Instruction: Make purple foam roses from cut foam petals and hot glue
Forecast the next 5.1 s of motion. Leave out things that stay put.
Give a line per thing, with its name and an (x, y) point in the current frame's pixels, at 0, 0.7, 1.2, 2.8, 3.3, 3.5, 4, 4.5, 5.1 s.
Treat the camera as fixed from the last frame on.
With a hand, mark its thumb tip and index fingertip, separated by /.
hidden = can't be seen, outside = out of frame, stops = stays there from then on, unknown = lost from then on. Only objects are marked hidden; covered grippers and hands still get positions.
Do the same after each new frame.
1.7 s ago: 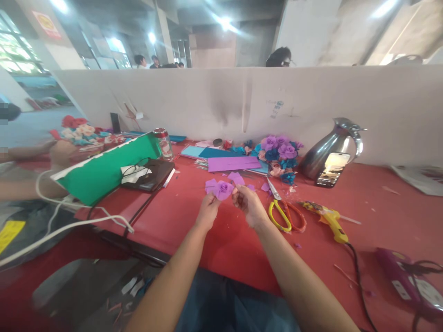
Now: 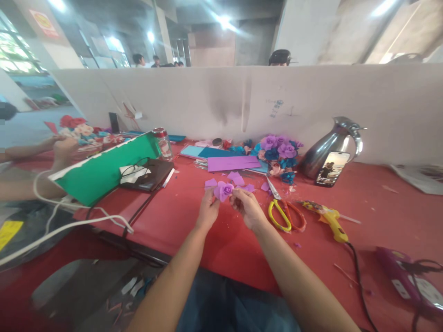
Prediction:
right hand: (232, 192)/(233, 199) (234, 196)/(235, 200) (234, 191)/(234, 199) (238, 190)/(235, 199) (239, 186)/(236, 191) (238, 187)/(234, 188) (235, 189)/(235, 190) (241, 185)/(236, 184) (239, 190)/(237, 185)

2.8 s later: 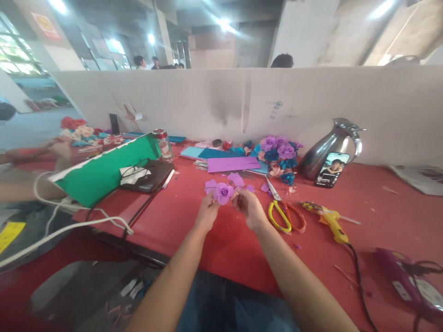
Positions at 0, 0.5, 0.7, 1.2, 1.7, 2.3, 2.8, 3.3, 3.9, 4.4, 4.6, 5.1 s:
left hand: (226, 196)/(229, 193) (228, 198)/(230, 193) (228, 198)/(229, 192) (229, 200)/(230, 191) (230, 200)/(230, 193) (220, 198)/(221, 193) (224, 197)/(225, 190) (220, 198)/(224, 195) stops
right hand: (238, 191)/(235, 200) (239, 187)/(236, 192) (238, 188)/(234, 190) (236, 190)/(235, 191) (241, 186)/(236, 185) (239, 191)/(237, 186) (238, 191)/(235, 188) (237, 191)/(235, 191) (237, 191)/(236, 189) (236, 192)/(233, 191) stops

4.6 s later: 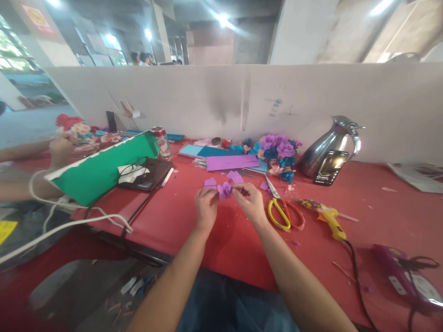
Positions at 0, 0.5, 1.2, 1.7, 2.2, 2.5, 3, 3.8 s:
left hand: (216, 196)/(222, 194) (217, 197)/(223, 195) (221, 196)/(224, 191) (224, 194)/(224, 192) (224, 193)/(223, 189) (222, 195)/(218, 188) (224, 199)/(220, 193) (221, 195)/(215, 190)
right hand: (235, 191)/(232, 190) (237, 192)/(232, 193) (238, 190)/(234, 191) (238, 189)/(235, 189) (238, 188)/(235, 186) (230, 194)/(227, 191) (223, 198)/(222, 195) (228, 202)/(228, 202)

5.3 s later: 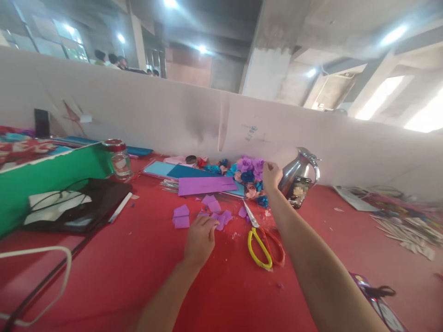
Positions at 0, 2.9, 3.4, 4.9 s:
left hand: (212, 225)/(218, 226) (206, 222)/(209, 226) (217, 216)/(217, 213) (211, 218)/(216, 218)
right hand: (266, 164)/(263, 164) (265, 188)/(261, 186) (210, 206)/(208, 201) (247, 216)/(240, 217)

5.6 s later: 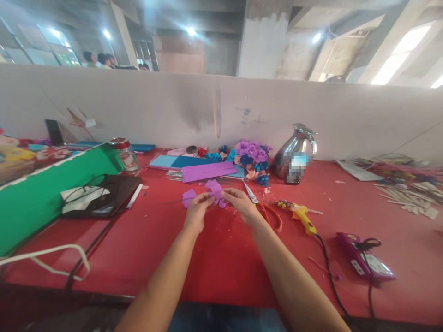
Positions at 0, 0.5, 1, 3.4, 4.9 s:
purple foam petal: (217, 196) (219, 198) (221, 197) (249, 187) hidden
left hand: (217, 198)/(214, 196) (220, 198)/(218, 200) (219, 199)/(218, 200) (229, 191)/(233, 189) (214, 202)/(213, 204)
right hand: (222, 193)/(221, 196) (222, 195)/(222, 196) (225, 192)/(226, 195) (250, 182)/(249, 186) (277, 194)/(276, 189)

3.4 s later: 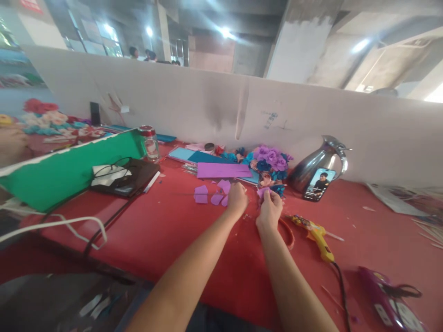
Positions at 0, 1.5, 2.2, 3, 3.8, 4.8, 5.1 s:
yellow hot glue gun: (316, 235) (316, 235) (282, 217) (247, 197) (230, 210) stops
purple foam petal: (263, 193) hidden (206, 199) (208, 211) (206, 214) stops
left hand: (241, 193)/(245, 192) (225, 201)/(224, 203) (213, 194)/(209, 196) (205, 207)/(203, 207) stops
right hand: (265, 188)/(263, 192) (293, 206)/(293, 201) unknown

